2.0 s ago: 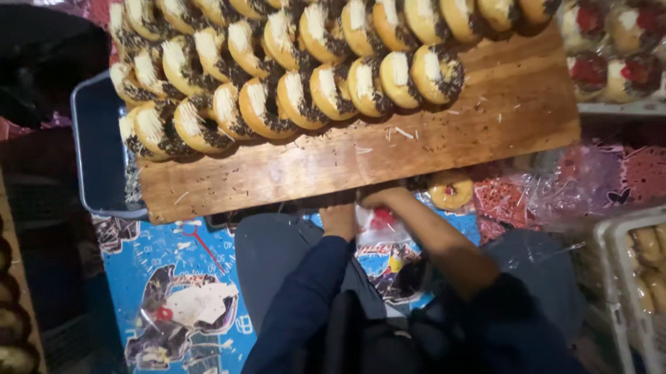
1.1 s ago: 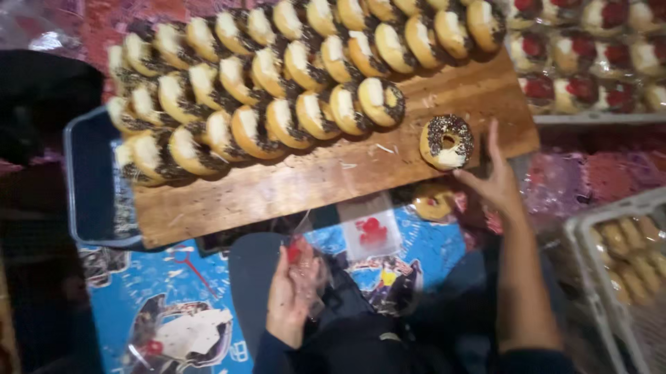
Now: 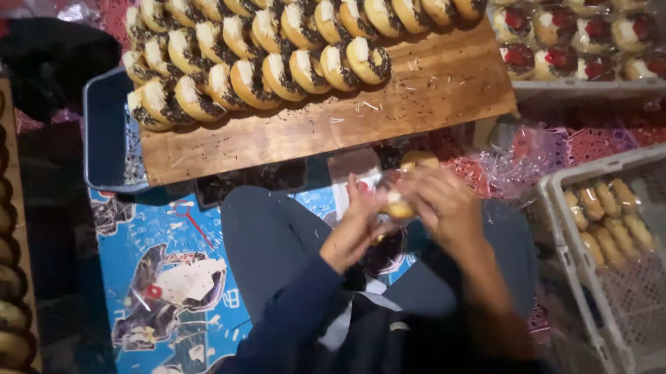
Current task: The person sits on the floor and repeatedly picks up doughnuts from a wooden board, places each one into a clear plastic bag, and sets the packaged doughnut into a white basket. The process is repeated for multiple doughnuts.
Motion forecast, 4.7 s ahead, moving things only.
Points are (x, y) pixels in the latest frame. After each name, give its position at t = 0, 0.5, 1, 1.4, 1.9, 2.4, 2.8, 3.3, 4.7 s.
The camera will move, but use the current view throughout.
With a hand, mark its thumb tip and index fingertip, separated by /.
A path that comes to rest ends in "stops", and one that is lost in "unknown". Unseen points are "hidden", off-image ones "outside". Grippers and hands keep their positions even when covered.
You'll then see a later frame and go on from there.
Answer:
chocolate sprinkle and cream doughnut: (398, 199) (413, 300) (379, 266) (270, 231) (375, 191) (425, 166) stops
chocolate sprinkle and cream doughnut: (368, 60) (368, 60) (368, 60) (368, 60) (368, 60) (368, 60) (368, 60) (391, 89) (416, 236)
clear plastic bag with red logo: (383, 195) (418, 288) (377, 277) (271, 234) (376, 192) (425, 166) stops
clear plastic bag with red logo: hidden hidden hidden hidden hidden (358, 201) (356, 197) (290, 201) (418, 230)
left hand: (373, 192)/(374, 179) (397, 271)/(404, 259) (343, 242)/(380, 220) (253, 258)/(247, 257) (338, 230)/(320, 203) (347, 208)/(335, 188) (323, 192)/(331, 187) (264, 186)/(280, 176) (394, 216)/(406, 212)
right hand: (406, 202)/(401, 186) (446, 249)/(448, 241) (379, 271)/(375, 240) (302, 230)/(301, 228) (391, 186)/(394, 175) (335, 176)/(332, 164) (352, 230)/(343, 195) (383, 109)/(419, 52) (445, 207)/(440, 194)

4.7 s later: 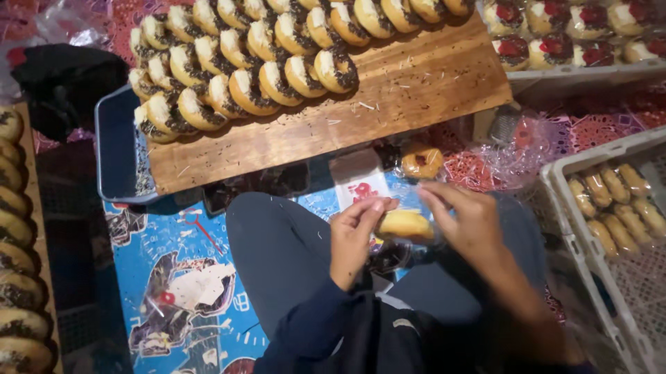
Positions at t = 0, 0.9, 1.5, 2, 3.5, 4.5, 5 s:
chocolate sprinkle and cream doughnut: (404, 225) (355, 252) (313, 214) (405, 168) hidden hidden hidden
clear plastic bag with red logo: (406, 220) (353, 254) (312, 215) (407, 165) hidden hidden hidden
left hand: (382, 208)/(395, 203) (319, 208)/(331, 210) (295, 227)/(297, 223) (381, 180)/(381, 174) (266, 30)/(253, 11) outside (340, 191)/(320, 182)
right hand: (430, 196)/(425, 183) (373, 207)/(354, 213) (341, 206)/(343, 197) (410, 166)/(404, 159) (406, 200)/(415, 186) (308, 353)/(310, 327) (368, 199)/(385, 159)

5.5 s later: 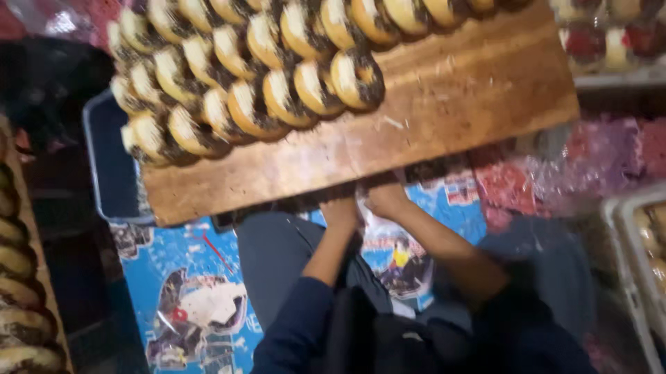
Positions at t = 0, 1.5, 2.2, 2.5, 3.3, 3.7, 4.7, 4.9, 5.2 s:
chocolate sprinkle and cream doughnut: (357, 80) (414, 142) (438, 247) (429, 256) outside outside (298, 281) (339, 255) (444, 188)
clear plastic bag with red logo: (366, 206) (337, 179) (425, 235) (424, 248) outside outside (298, 281) (337, 257) (444, 188)
left hand: (366, 223)/(350, 183) (300, 179)/(321, 168) (419, 222)/(418, 200) (413, 230)/(410, 212) (449, 370)/(455, 325) outside/(437, 329) (277, 308)/(275, 302) (319, 284)/(313, 265) (373, 228)/(357, 201)
right hand: (369, 193)/(370, 176) (388, 162)/(461, 128) (431, 273)/(552, 211) (474, 294)/(516, 287) (536, 356)/(535, 337) (492, 317)/(505, 311) (326, 279)/(331, 275) (365, 251)/(369, 228) (437, 185)/(452, 163)

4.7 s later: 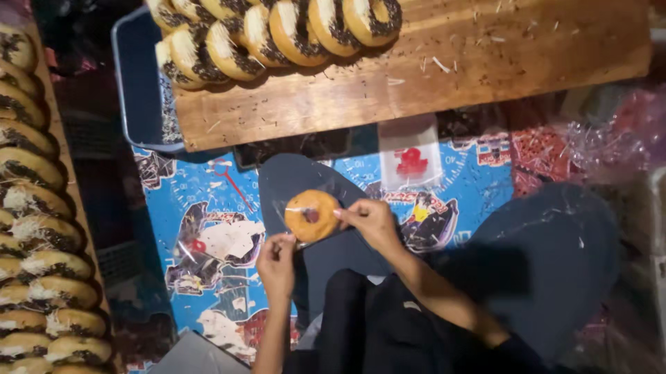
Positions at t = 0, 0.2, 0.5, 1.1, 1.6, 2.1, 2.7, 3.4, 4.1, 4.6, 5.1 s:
chocolate sprinkle and cream doughnut: (311, 215) (352, 196) (465, 140) (481, 147) (481, 147) (481, 147) (481, 147) (481, 147) (481, 147) (481, 147) hidden
chocolate sprinkle and cream doughnut: (373, 17) (373, 17) (373, 17) (373, 17) (389, 39) (442, 83) (435, 171) (431, 291) (383, 201) (335, 217) (495, 139)
clear plastic bag with red logo: (311, 215) (350, 198) (465, 140) (481, 147) (481, 147) (481, 147) (481, 147) (481, 147) (481, 147) (481, 147) hidden
clear plastic bag with red logo: hidden hidden (405, 161) (394, 167) (303, 168) (361, 116) (429, 161) (428, 288) (381, 207) (335, 217) (495, 139)
left hand: (289, 238)/(288, 233) (331, 221)/(326, 204) (387, 177)/(373, 149) (373, 176)/(344, 155) (270, 161)/(289, 145) (325, 122)/(352, 109) (430, 163)/(427, 147) (406, 240)/(416, 240) (328, 177)/(337, 164) (321, 241)/(318, 228) (399, 181)/(385, 138)
right hand: (339, 214)/(344, 212) (380, 192)/(385, 172) (459, 135)/(478, 112) (401, 163)/(388, 153) (380, 68)/outside (419, 112)/(507, 62) (473, 204)/(542, 173) (495, 224)/(483, 179) (398, 161)/(381, 167) (367, 220)/(367, 204) (427, 149)/(430, 141)

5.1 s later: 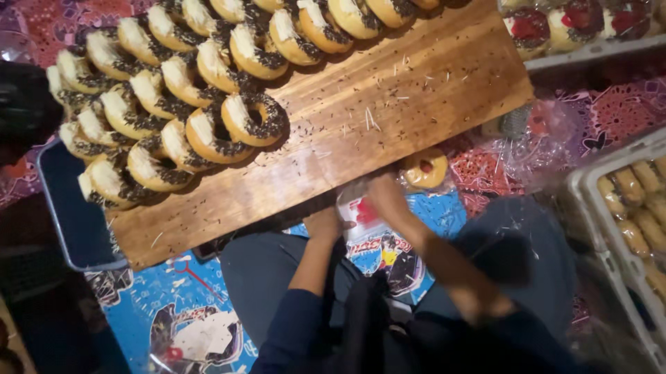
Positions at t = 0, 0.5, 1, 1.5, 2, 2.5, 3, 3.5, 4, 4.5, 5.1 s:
chocolate sprinkle and cream doughnut: (254, 118) (254, 118) (281, 122) (320, 158) (388, 243) (398, 221) (411, 260) (428, 354) (381, 332) (289, 274) (413, 176)
clear plastic bag with red logo: (361, 211) (350, 208) (230, 247) (278, 193) (314, 210) (382, 225) (406, 266) (430, 355) (381, 347) (288, 276) (417, 176)
left hand: (354, 223)/(331, 184) (338, 213)/(310, 204) (199, 244)/(213, 224) (242, 208)/(264, 189) (271, 227)/(284, 199) (375, 235)/(375, 218) (388, 263)/(395, 242) (410, 359)/(425, 348) (332, 306)/(346, 302) (273, 306)/(273, 300) (380, 189)/(380, 181)
right hand: (373, 185)/(375, 177) (355, 232)/(348, 204) (271, 153)/(289, 72) (307, 192)/(338, 126) (395, 287)/(488, 193) (394, 278)/(489, 202) (432, 259)/(427, 247) (511, 258)/(518, 238) (396, 288)/(376, 290) (317, 268)/(320, 261) (431, 181)/(421, 167)

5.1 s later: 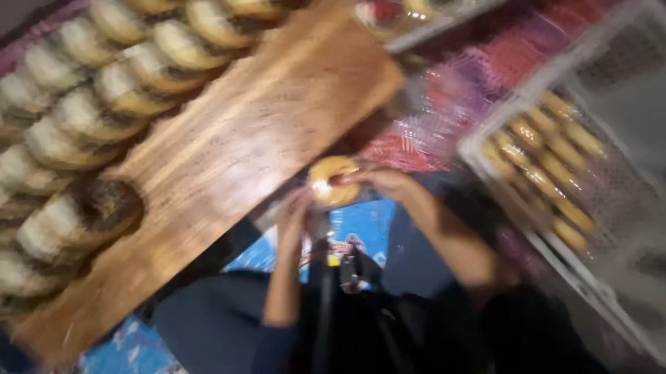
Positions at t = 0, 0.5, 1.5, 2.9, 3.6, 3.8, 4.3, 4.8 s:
chocolate sprinkle and cream doughnut: (335, 181) outside hidden hidden hidden hidden hidden hidden
chocolate sprinkle and cream doughnut: (88, 216) (88, 216) (88, 216) (88, 216) (242, 282) (274, 285) (347, 302) (349, 312)
clear plastic bag with red logo: (335, 181) outside hidden hidden hidden hidden hidden hidden
clear plastic bag with red logo: hidden (304, 220) (304, 220) (132, 321) (240, 223) (253, 226) (279, 237) (279, 227)
left hand: (304, 202)/(306, 194) (255, 269)/(251, 259) (256, 244)/(238, 224) (104, 319)/(114, 297) (189, 228)/(212, 204) (203, 231)/(223, 205) (276, 259)/(216, 218) (282, 261)/(220, 224)
right hand: (347, 183)/(340, 170) outside (373, 186)/(376, 176) (214, 198)/(189, 130) (310, 283)/(353, 203) (329, 279)/(392, 187) (374, 291)/(447, 186) (375, 298)/(435, 185)

